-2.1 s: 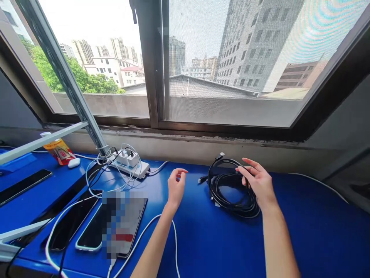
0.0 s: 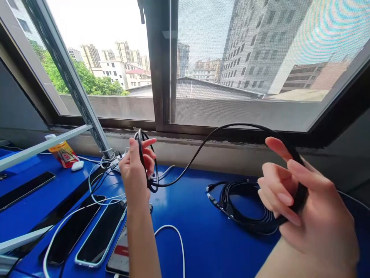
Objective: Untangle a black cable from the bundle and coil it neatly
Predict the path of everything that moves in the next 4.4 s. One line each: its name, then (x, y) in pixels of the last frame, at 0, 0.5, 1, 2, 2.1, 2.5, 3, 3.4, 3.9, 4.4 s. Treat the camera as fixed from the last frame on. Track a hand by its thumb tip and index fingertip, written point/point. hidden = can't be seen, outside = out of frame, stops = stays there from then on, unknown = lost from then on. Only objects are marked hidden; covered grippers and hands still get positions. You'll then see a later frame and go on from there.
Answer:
black HDMI cable: (201, 148) (213, 167) (204, 173) (186, 190) (187, 188) (194, 184) (197, 172) (216, 181) (222, 180) (205, 186)
left hand: (139, 131)/(154, 146) (165, 158)/(165, 162) (137, 145)/(156, 148) (165, 137)/(171, 184) (163, 136)/(171, 184) (156, 134)/(159, 187) (184, 136)/(176, 168) (194, 152)/(180, 148) (195, 143)/(188, 162) (177, 150)/(169, 180)
right hand: (279, 154)/(261, 142) (309, 156)/(310, 142) (310, 158)/(310, 142) (183, 164)/(202, 133) (186, 162)/(196, 135) (213, 151)/(203, 156) (190, 183)/(197, 147) (225, 161)/(224, 146) (256, 171)/(286, 157) (212, 168)/(206, 152)

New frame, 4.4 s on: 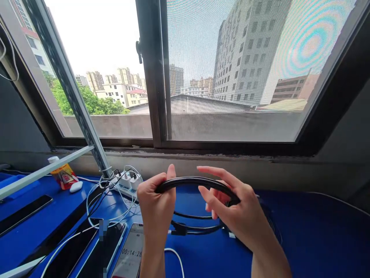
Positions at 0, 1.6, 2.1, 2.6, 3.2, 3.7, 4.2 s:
black HDMI cable: (197, 202) (206, 194) (212, 191) (209, 166) (210, 175) (203, 179) (191, 179)
right hand: (202, 184)/(197, 169) (193, 197)/(186, 204) (202, 205)/(201, 219) (232, 158)/(236, 151) (215, 164)/(220, 151) (217, 158)/(214, 152) (202, 162)/(201, 154)

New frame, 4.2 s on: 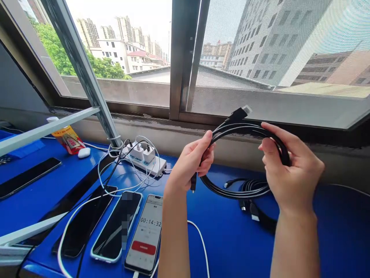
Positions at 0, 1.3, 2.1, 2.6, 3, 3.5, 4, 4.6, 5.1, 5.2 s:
black HDMI cable: (240, 158) (269, 156) (265, 159) (261, 162) (259, 164) (250, 171) (245, 172) (257, 182) (273, 185) (270, 185)
left hand: (216, 126)/(211, 154) (264, 140)/(256, 151) (264, 139)/(248, 133) (262, 139)/(242, 154) (264, 137)/(235, 161) (235, 135)/(228, 162) (225, 142)/(222, 164) (249, 145)/(248, 169) (265, 150)/(268, 171) (265, 151)/(266, 170)
right hand: (261, 138)/(254, 126) (303, 132)/(285, 127) (296, 135)/(275, 122) (285, 138)/(276, 126) (275, 138)/(271, 141) (274, 140)/(264, 150) (261, 143)/(260, 158) (265, 157)/(263, 141) (286, 147)/(289, 144) (284, 145)/(287, 142)

